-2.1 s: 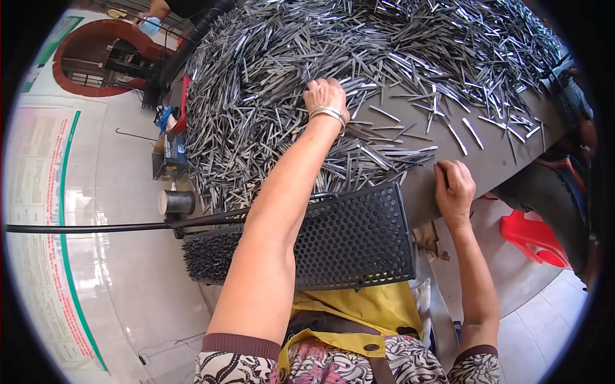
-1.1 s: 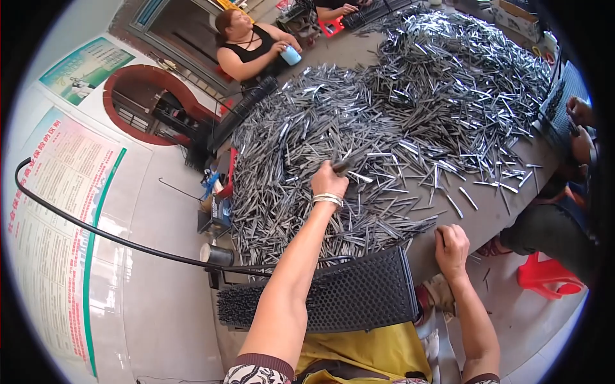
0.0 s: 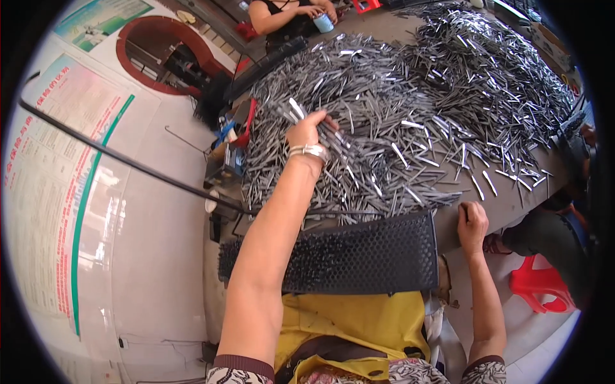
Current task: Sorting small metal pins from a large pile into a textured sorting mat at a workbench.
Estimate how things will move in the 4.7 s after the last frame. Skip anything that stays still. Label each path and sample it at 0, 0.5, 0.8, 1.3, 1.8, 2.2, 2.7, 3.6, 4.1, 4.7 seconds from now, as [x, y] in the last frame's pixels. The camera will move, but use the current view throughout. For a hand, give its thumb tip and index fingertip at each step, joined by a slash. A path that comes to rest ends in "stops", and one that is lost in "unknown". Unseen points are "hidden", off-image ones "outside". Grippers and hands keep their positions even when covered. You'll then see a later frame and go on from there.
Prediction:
bundle of metal pins: [315, 130] [312, 243] [295, 291] [309, 309] [321, 308] [323, 310] [318, 322] [317, 321] [322, 322] [322, 315]
thin metal pin: hidden hidden hidden hidden hidden hidden hidden hidden [340, 324] [375, 221]
left hand: [321, 111]/[325, 116] [324, 221]/[331, 226] [308, 282]/[306, 280] [316, 313]/[307, 301] [325, 317]/[322, 300] [328, 320]/[327, 307] [330, 332]/[331, 327] [328, 331]/[330, 325] [332, 334]/[333, 330] [334, 326]/[335, 322]
right hand: [464, 207]/[465, 208] [469, 216]/[466, 215] [368, 306]/[361, 295] [336, 313]/[325, 305] [342, 309]/[331, 302] [343, 314]/[333, 306] [332, 323]/[331, 318] [331, 325]/[331, 323] [348, 318]/[348, 312] [380, 213]/[381, 205]

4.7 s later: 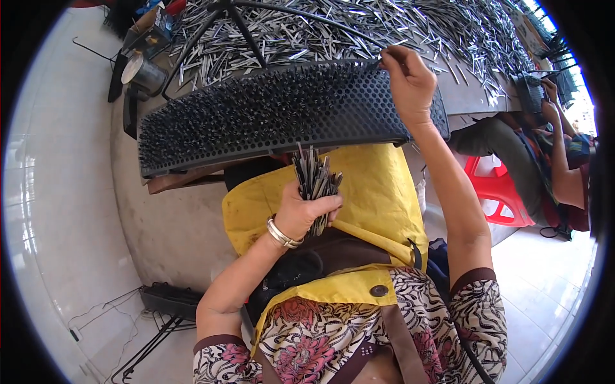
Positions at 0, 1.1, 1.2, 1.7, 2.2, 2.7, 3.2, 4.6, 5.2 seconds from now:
bundle of metal pins: [316, 187] [194, 187] [187, 183] [177, 184] [164, 184] [221, 179] [293, 163] [301, 179] [294, 175]
black perforated sorting mat: [290, 108] [296, 126] [293, 125] [263, 116] [273, 124] [250, 116] stops
small bunch of metal pins: hidden hidden hidden hidden hidden hidden hidden [320, 152] [327, 87]
left hand: [339, 199]/[336, 194] [208, 173]/[203, 166] [202, 169]/[199, 162] [189, 169]/[185, 168] [174, 169]/[173, 166] [244, 175]/[242, 168] [313, 170]/[308, 166] [322, 193]/[321, 183] [315, 186]/[313, 178]
right hand: [386, 56]/[387, 48] [435, 94]/[444, 88] [436, 99]/[439, 87] [426, 128]/[423, 101] [401, 102]/[406, 96] [319, 249]/[321, 242] [357, 143]/[354, 130] [325, 136]/[325, 137] [341, 75]/[340, 66]

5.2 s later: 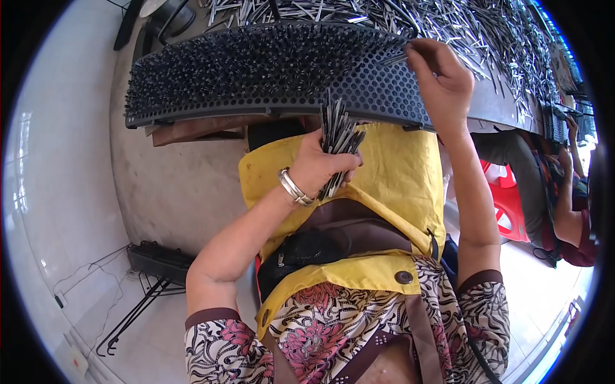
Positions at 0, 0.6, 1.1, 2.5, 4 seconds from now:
bundle of metal pins: [337, 144] [337, 142] [335, 140] [339, 142] [368, 146]
small bunch of metal pins: [395, 60] [375, 52] [363, 55] [363, 56] hidden
left hand: [359, 160]/[357, 151] [358, 156]/[355, 149] [357, 158]/[352, 146] [360, 160]/[355, 148] [389, 160]/[392, 133]
right hand: [414, 53]/[413, 44] [396, 42]/[391, 32] [389, 64]/[374, 49] [370, 49]/[372, 42] [419, 79]/[414, 83]

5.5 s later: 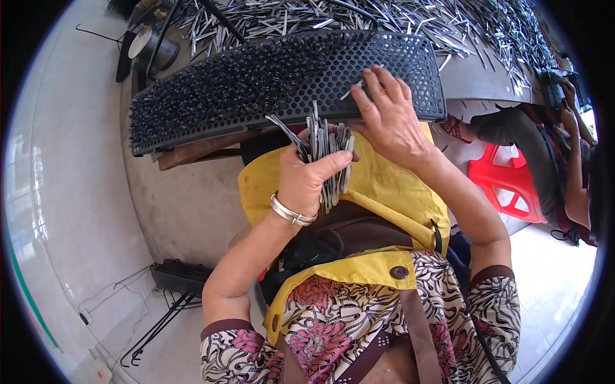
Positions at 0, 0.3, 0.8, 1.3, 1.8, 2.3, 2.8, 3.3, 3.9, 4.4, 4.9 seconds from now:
bundle of metal pins: [325, 156] [318, 150] [317, 150] [314, 156] [322, 160] [315, 157] [308, 153] [306, 157] [327, 154] [343, 163] [359, 186]
small bunch of metal pins: [350, 92] [361, 126] [360, 154] [385, 155] [372, 36] [354, 37] hidden hidden hidden hidden hidden
thin metal pin: hidden hidden hidden [357, 170] [363, 175] [358, 171] [341, 157] [353, 146] [371, 74] [340, 40] hidden
small bunch of metal pins: hidden hidden hidden hidden hidden hidden hidden hidden [290, 134] [313, 139] [332, 151]
left hand: [346, 154]/[337, 133] [341, 148]/[327, 127] [343, 148]/[327, 126] [338, 158]/[322, 134] [347, 163]/[331, 140] [340, 159]/[323, 135] [332, 149]/[314, 129] [329, 151]/[312, 132] [348, 169]/[336, 143] [360, 185]/[357, 156] [364, 214]/[372, 182]
right hand: [368, 114]/[365, 83] [378, 126]/[371, 109] [361, 167]/[361, 157] [386, 132]/[385, 132] [383, 26]/[383, 22] [362, 33]/[363, 25] [351, 173]/[344, 143] [377, 150]/[374, 142] [390, 69]/[387, 63] [347, 35]/[345, 31] [330, 140]/[318, 126]

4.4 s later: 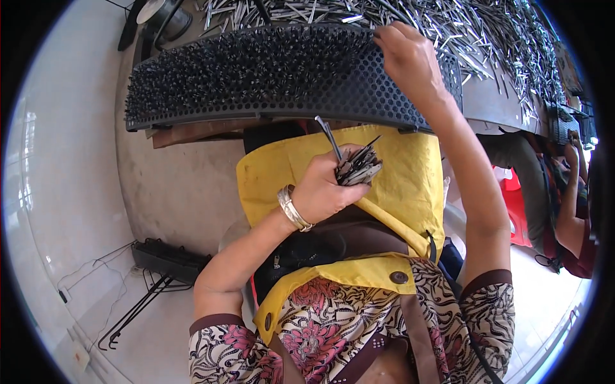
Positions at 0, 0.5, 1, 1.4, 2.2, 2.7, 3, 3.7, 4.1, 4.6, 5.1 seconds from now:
bundle of metal pins: [357, 166] [369, 192] [351, 178] [350, 175] [349, 176] [346, 173] [346, 174] [339, 167] [341, 161] [340, 166] [332, 161]
small bunch of metal pins: [329, 137] [353, 154] [407, 46] [394, 46] [380, 45] [383, 41] [383, 43] [377, 38] hidden hidden hidden
small bunch of metal pins: hidden hidden hidden hidden hidden hidden hidden hidden hidden [364, 154] [372, 143]
left hand: [371, 191]/[371, 161] [372, 221]/[383, 190] [371, 200]/[370, 167] [369, 195]/[366, 163] [369, 194]/[366, 163] [365, 191]/[362, 160] [365, 189]/[363, 161] [363, 176]/[359, 158] [364, 168]/[361, 154] [367, 171]/[360, 150] [360, 160]/[351, 148]
right hand: [381, 38]/[379, 32] [353, 144]/[342, 126] [432, 40]/[427, 34] [411, 37]/[410, 30] [386, 38]/[387, 31] [393, 35]/[390, 30] [390, 45]/[388, 36] [382, 33]/[381, 27] [376, 48]/[378, 36] [364, 148]/[365, 145] [379, 129]/[381, 127]

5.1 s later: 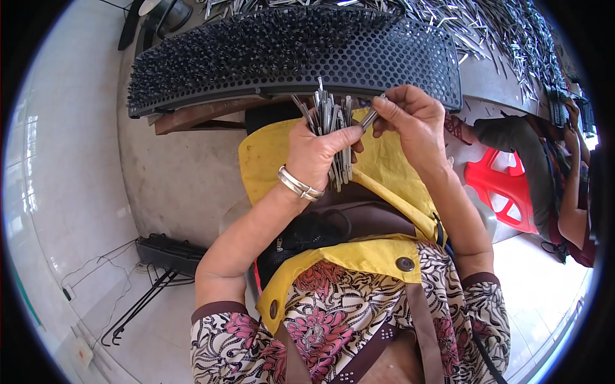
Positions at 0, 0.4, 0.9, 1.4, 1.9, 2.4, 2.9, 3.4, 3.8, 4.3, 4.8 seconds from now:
bundle of metal pins: [332, 134] [326, 130] [326, 130] [328, 137] [330, 135] [328, 136] [327, 134] [332, 135] [337, 139] [346, 146] [346, 146]
small bunch of metal pins: [371, 115] [370, 115] [372, 113] [396, 33] [388, 26] [378, 33] hidden hidden hidden hidden hidden
thin metal pin: hidden [360, 101] [355, 97] [359, 108] [357, 109] [356, 110] [357, 106] [386, 63] [372, 24] hidden hidden
thin metal pin: hidden hidden hidden hidden hidden hidden hidden hidden [331, 97] [348, 110] [382, 16]
left hand: [360, 132]/[350, 121] [354, 128]/[346, 118] [352, 124]/[342, 115] [354, 135]/[344, 128] [351, 135]/[343, 128] [352, 133]/[341, 129] [352, 131]/[341, 126] [361, 136]/[349, 126] [362, 140]/[351, 129] [371, 159]/[367, 141] [368, 155]/[361, 135]
right hand: [377, 101]/[379, 100] [372, 110]/[369, 103] [379, 105]/[375, 102] [415, 28]/[412, 24] [400, 21]/[401, 16] [386, 31]/[383, 25] [376, 31]/[379, 20] [398, 50]/[399, 42] [378, 21]/[378, 14] [356, 95]/[351, 93] [387, 16]/[388, 9]

